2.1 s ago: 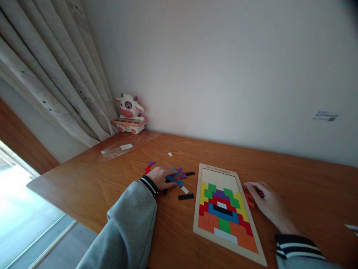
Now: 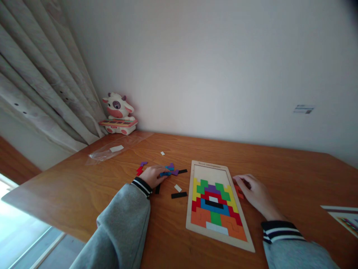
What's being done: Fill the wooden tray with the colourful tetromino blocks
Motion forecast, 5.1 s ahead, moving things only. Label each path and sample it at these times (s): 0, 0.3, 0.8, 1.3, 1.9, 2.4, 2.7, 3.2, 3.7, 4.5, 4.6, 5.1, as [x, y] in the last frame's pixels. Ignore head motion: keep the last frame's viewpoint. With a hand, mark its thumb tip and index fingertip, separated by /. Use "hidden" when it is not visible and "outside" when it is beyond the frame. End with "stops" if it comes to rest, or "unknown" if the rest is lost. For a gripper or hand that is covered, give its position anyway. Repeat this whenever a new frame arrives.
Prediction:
black bar block: [157, 190] [157, 190] [157, 190] [157, 190] [157, 190] [157, 190] [157, 190] [157, 190] [157, 190] [171, 182] [170, 181] [174, 179]
red tetromino block: [139, 170] [139, 170] [139, 170] [139, 170] [147, 173] [154, 175] [154, 175] [156, 171] stops
small purple block: [143, 164] [143, 164] [143, 164] [143, 164] [148, 164] [153, 165] [157, 166] stops
left hand: [166, 175]/[170, 172] [165, 177]/[172, 173] [167, 176]/[171, 174] [172, 179]/[175, 170] [154, 176]/[147, 162] [164, 193]/[164, 162] [157, 190]/[159, 164] [162, 176]/[158, 159] [164, 199]/[166, 174] [164, 187]/[168, 179] [164, 186]/[168, 179] [166, 184]/[170, 179]

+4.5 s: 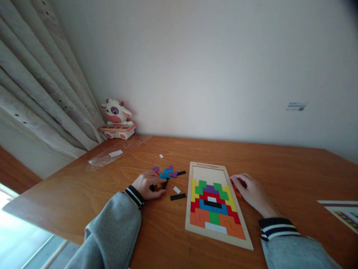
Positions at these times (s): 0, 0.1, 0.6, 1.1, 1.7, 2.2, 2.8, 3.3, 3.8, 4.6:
black bar block: [178, 197] [178, 197] [178, 197] [178, 197] [178, 200] [177, 201] [172, 207] [230, 167] [230, 177] [228, 182]
black bar block: [166, 184] [165, 183] [168, 181] [170, 182] [167, 183] [164, 176] [182, 169] [195, 166] [198, 170] [198, 174]
left hand: [163, 190]/[167, 182] [163, 189]/[167, 182] [165, 187]/[169, 182] [170, 188]/[174, 185] [167, 185]/[174, 182] [165, 180]/[172, 179] [179, 171]/[180, 169] [193, 169]/[196, 167] [197, 174]/[200, 175] [196, 176]/[200, 173]
right hand: [234, 179]/[231, 180] [234, 179]/[231, 180] [234, 178]/[231, 180] [191, 199]/[186, 196] [184, 232]/[177, 216] [179, 198]/[178, 201] [176, 209]/[174, 208] [231, 169]/[229, 167] [227, 178]/[222, 176] [228, 177]/[223, 176]

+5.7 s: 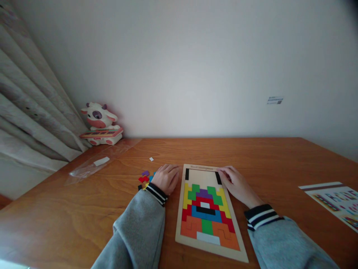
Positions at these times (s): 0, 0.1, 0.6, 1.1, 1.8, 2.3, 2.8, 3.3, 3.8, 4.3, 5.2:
purple tetromino block: [163, 178] [163, 178] [163, 178] [170, 179] [181, 180] [203, 175] [188, 180] [188, 183] stops
purple tetromino block: [161, 173] [161, 173] [161, 173] [161, 173] [161, 173] [161, 173] [161, 173] [161, 173] [160, 176] [160, 179] [183, 187]
left hand: [178, 174]/[183, 169] [171, 172]/[176, 166] [158, 181]/[159, 170] [164, 178]/[168, 176] [179, 182]/[181, 179] [184, 183]/[187, 180] [184, 188]/[187, 181] [184, 189]/[190, 184] [162, 175]/[163, 171] [165, 179]/[167, 176] [182, 190]/[186, 188]
right hand: [220, 172]/[217, 171] [223, 171]/[220, 170] [234, 170]/[232, 169] [231, 170]/[230, 170] [213, 177]/[210, 174] [206, 179]/[203, 173] [192, 178]/[190, 178] [193, 180]/[190, 181] [193, 178]/[192, 180] [214, 163]/[214, 161] [195, 186]/[191, 180]

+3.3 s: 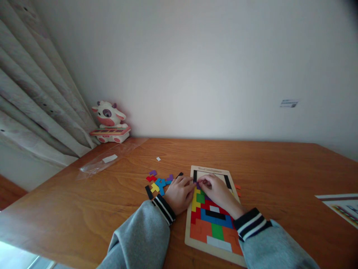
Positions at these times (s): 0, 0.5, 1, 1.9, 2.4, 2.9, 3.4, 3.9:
purple tetromino block: [170, 178] [169, 178] [169, 179] [194, 188] [199, 187] [230, 187] [227, 191] [226, 194]
left hand: [193, 190]/[199, 186] [169, 175]/[171, 171] [173, 179]/[174, 176] [192, 191]/[196, 190] [195, 193]/[201, 186] [198, 204]/[205, 194] [198, 204]/[203, 196] [198, 205]/[202, 196]
right hand: [201, 182]/[198, 182] [202, 180]/[200, 181] [225, 165]/[224, 164] [205, 188]/[201, 182] [205, 188]/[204, 188] [230, 185]/[226, 187] [227, 189]/[225, 189] [222, 187]/[226, 186]

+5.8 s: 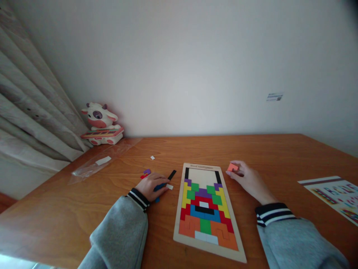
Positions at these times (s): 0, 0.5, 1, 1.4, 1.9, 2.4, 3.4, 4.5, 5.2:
orange U-shaped block: [233, 168] [228, 167] [217, 168] [220, 170] [227, 166] [228, 170] [229, 174] stops
blue tetromino block: [155, 183] [155, 183] [155, 183] [155, 183] [155, 183] [155, 185] [139, 161] [118, 164] [116, 167]
blue tetromino block: [163, 183] [163, 183] [163, 183] [163, 183] [163, 183] [162, 185] hidden [123, 157] [123, 160]
left hand: [167, 188]/[170, 183] [166, 186]/[171, 183] [166, 185]/[171, 183] [166, 187]/[169, 182] [155, 199]/[154, 173] [160, 190]/[160, 182] [142, 162]/[140, 163] [131, 160]/[130, 160] [136, 161]/[137, 161]
right hand: [229, 171]/[230, 165] [226, 167]/[227, 161] [218, 169]/[222, 164] [222, 167]/[222, 166] [230, 165]/[227, 162] [230, 169]/[228, 166] [228, 172]/[228, 168] [188, 184]/[187, 184] [148, 197]/[145, 194]

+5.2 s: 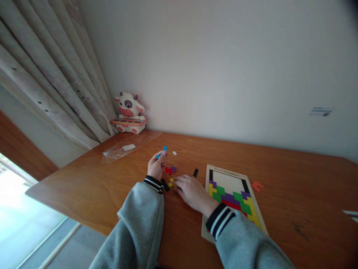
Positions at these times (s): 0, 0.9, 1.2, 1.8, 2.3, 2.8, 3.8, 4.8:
blue tetromino block: [161, 155] [170, 164] [170, 163] [179, 165] [212, 174] [212, 178] [214, 171] [221, 174]
blue tetromino block: hidden [184, 186] [186, 184] [210, 173] [238, 175] [247, 181] [252, 175] [248, 181]
blue tetromino block: [165, 149] [178, 162] [178, 162] [191, 162] [241, 169] [262, 175] stops
left hand: [167, 152]/[165, 152] [177, 163]/[174, 161] [176, 163]/[174, 162] [187, 165]/[185, 163] [223, 175]/[221, 173] [225, 180]/[222, 178] [218, 171]/[220, 168] [221, 177]/[222, 174]
right hand: [175, 188]/[171, 185] [182, 189]/[181, 184] [183, 188]/[184, 183] [207, 176]/[206, 169] [238, 177]/[233, 173] [238, 179]/[234, 178] [245, 175]/[242, 171] [242, 181]/[237, 179]

